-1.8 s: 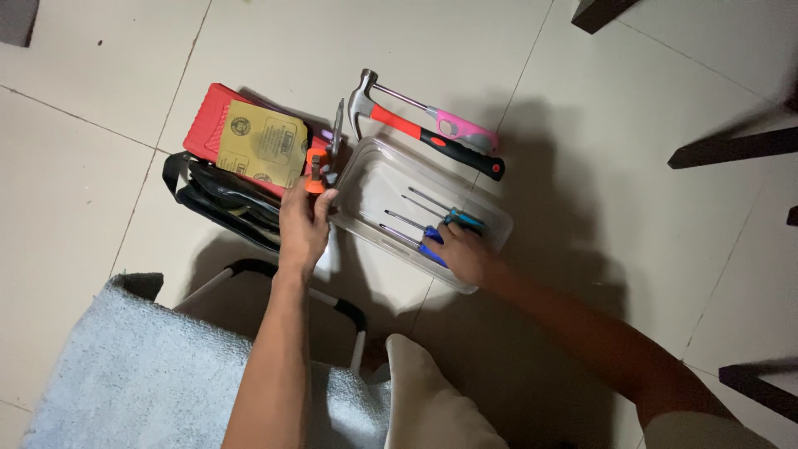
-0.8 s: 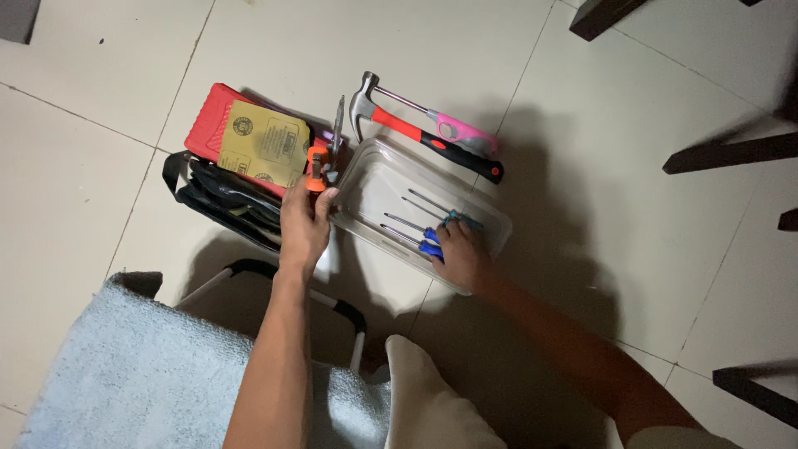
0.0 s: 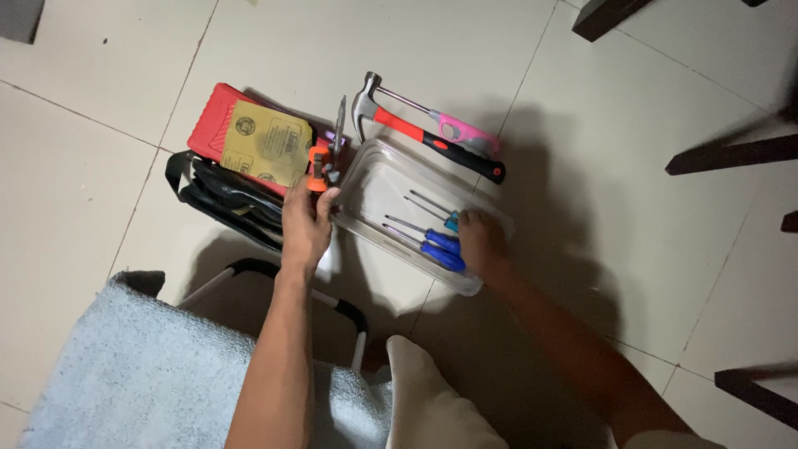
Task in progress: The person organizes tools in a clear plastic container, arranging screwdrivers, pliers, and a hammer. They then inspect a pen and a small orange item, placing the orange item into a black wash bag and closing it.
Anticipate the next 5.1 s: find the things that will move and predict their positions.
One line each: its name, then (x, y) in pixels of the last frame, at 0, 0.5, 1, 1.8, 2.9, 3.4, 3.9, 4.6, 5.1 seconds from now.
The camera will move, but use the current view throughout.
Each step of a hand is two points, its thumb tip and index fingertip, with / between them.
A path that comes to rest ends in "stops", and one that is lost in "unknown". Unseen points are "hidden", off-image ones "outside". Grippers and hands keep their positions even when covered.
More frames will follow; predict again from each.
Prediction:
orange-handled pliers: (318, 173) (327, 181) (356, 197) (284, 175) (292, 178) (294, 180) (298, 182) (304, 182) (307, 183)
gray wire stripper pliers: (337, 148) (343, 162) (373, 176) (432, 215) (408, 200) (405, 197) stops
left hand: (336, 189)/(324, 187) (344, 194)/(335, 190) (379, 223)/(381, 222) (313, 186)/(309, 213) (318, 191)/(308, 216) (318, 194)/(321, 208) (321, 197)/(326, 209) (327, 197)/(318, 215) (329, 199)/(324, 215)
right hand: (464, 227)/(467, 217) (456, 233)/(463, 212) (367, 247)/(382, 176) (446, 258)/(460, 213) (420, 231)/(431, 198) (423, 229)/(432, 199) (430, 221)/(432, 207) (473, 237)/(474, 226) (466, 228)/(467, 233)

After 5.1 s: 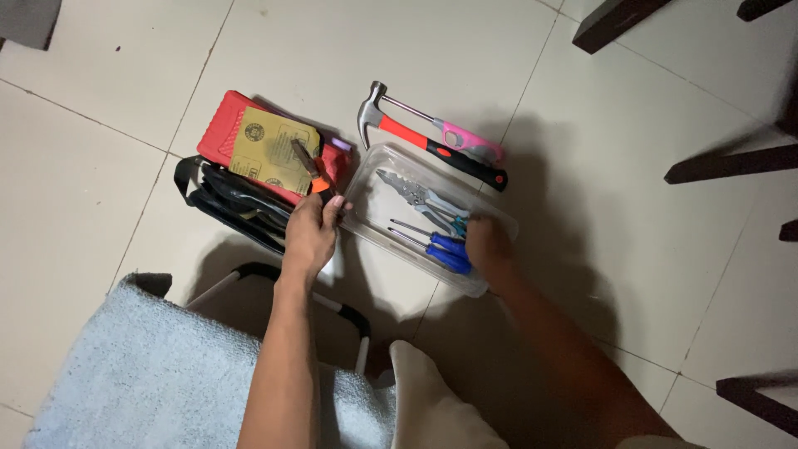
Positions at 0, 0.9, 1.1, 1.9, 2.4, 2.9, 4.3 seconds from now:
orange-handled pliers: (318, 181) (395, 211) (403, 212) (389, 220) (387, 222) (394, 224) (394, 224)
left hand: (339, 197)/(333, 213) (403, 235)/(406, 244) (384, 237)/(376, 244) (354, 234)/(344, 231) (351, 240)/(342, 232) (351, 234)/(341, 230) (349, 242)/(339, 226)
right hand: (471, 231)/(472, 237) (393, 250)/(410, 204) (407, 243)/(420, 202) (402, 246)/(389, 220) (413, 250)/(394, 222) (427, 226)/(436, 212) (427, 222)/(432, 206)

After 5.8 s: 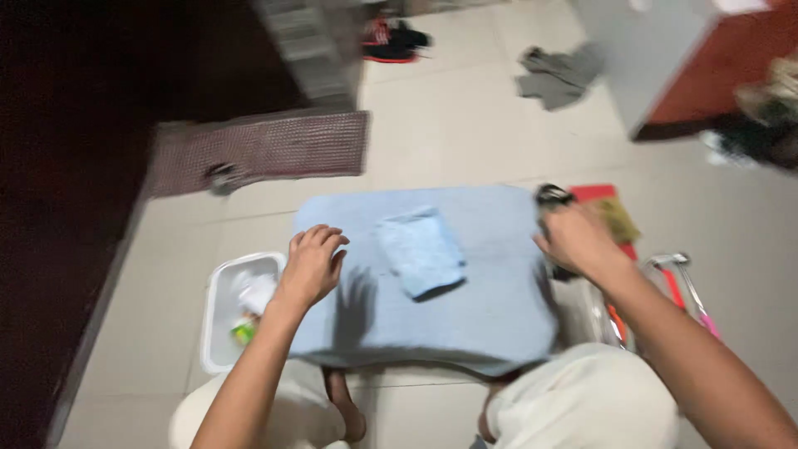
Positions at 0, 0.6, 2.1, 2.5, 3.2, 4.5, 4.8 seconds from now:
clear pen with black grip: hidden hidden hidden hidden hidden (317, 301) (360, 313)
left hand: (340, 255)/(343, 244) (283, 310)/(280, 288) (262, 333)/(264, 335) (265, 322)/(264, 335) (268, 329)/(265, 336) (292, 329)/(305, 314) (327, 342)/(336, 321)
right hand: (531, 232)/(547, 224) (398, 292)/(396, 264) (238, 308)/(244, 301) (235, 308)/(242, 302) (237, 308)/(245, 302) (336, 292)/(338, 300) (377, 306)/(372, 308)

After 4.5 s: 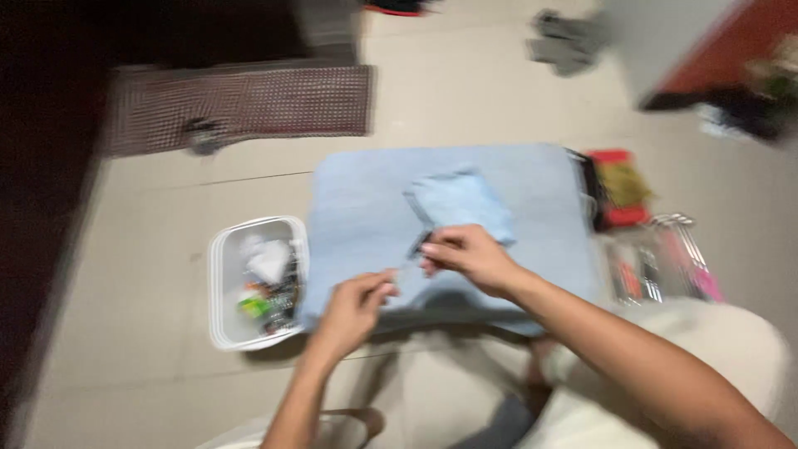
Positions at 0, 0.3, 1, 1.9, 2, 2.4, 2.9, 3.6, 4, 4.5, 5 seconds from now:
clear pen with black grip: (410, 258) (472, 268) (496, 237) (488, 252) (489, 251) (493, 255) (489, 258) (531, 270) (534, 283) (529, 290) (483, 263)
left hand: (389, 287)/(397, 273) (440, 298)/(443, 277) (440, 257)/(451, 249) (413, 245)/(427, 245) (413, 245)/(428, 245) (413, 247)/(426, 241) (411, 250)/(421, 240) (408, 203)/(469, 179) (405, 201)/(458, 175) (404, 199)/(458, 173) (473, 227)/(478, 209)
right hand: (433, 249)/(428, 258) (494, 260)/(484, 263) (534, 228)/(520, 232) (530, 257)/(517, 249) (533, 255)/(521, 243) (535, 261)/(525, 239) (533, 265)/(522, 241) (501, 283)/(507, 274) (497, 287)/(513, 281) (493, 297)/(510, 288) (480, 276)/(462, 279)

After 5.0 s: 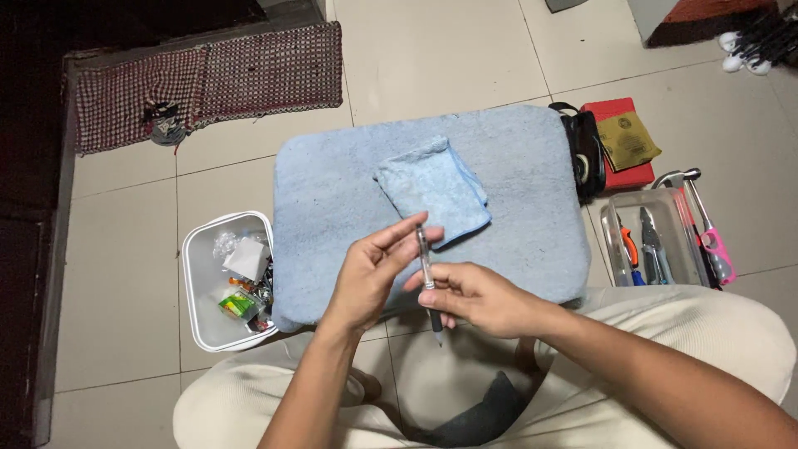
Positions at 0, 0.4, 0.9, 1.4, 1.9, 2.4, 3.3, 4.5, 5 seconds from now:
clear pen with black grip: (428, 279) (415, 253) (402, 242) (402, 239) (411, 249) (403, 250) (405, 253) (416, 235) (419, 250)
left hand: (410, 242)/(424, 213) (378, 235)/(380, 225) (361, 231)/(361, 222) (361, 229)/(361, 219) (372, 235)/(373, 224) (357, 236)/(403, 231) (342, 236)/(411, 235) (356, 235)/(373, 233) (364, 244)/(365, 233)
right hand: (423, 296)/(409, 295) (446, 253)/(426, 272) (469, 223)/(445, 236) (461, 261)/(467, 215) (437, 266)/(430, 251) (438, 262)/(429, 257) (440, 263)/(436, 255) (463, 225)/(458, 225) (465, 240)/(462, 238)

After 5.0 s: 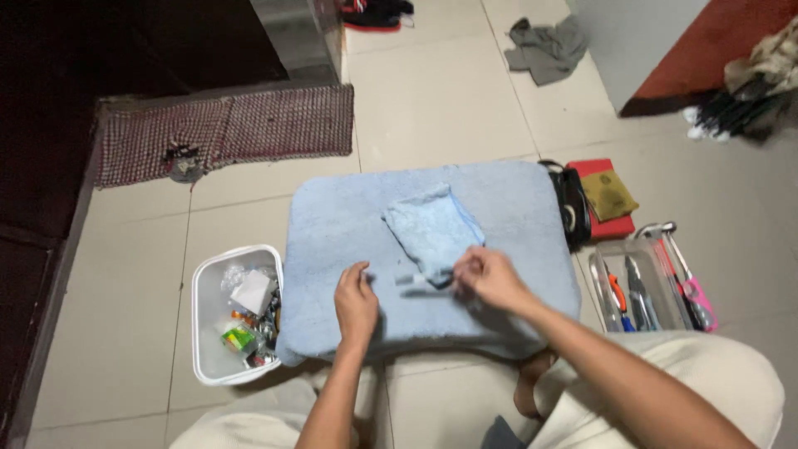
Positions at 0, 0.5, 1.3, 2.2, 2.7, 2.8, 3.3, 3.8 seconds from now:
clear pen with black grip: (418, 278) (388, 290) (334, 218) (331, 181) (326, 175) stops
left hand: (363, 273)/(364, 263) (338, 267)/(329, 244) (341, 263)/(322, 243) (344, 263)/(325, 242) (340, 257)/(322, 237) (342, 260)/(324, 239) (358, 257)/(335, 233) (247, 323)/(232, 307)
right hand: (459, 270)/(456, 268) (422, 288)/(420, 283) (352, 220)/(349, 217) (354, 186)/(342, 177) (354, 214)/(342, 179) (353, 212)/(334, 179) (356, 221)/(342, 215) (330, 248)/(313, 233)

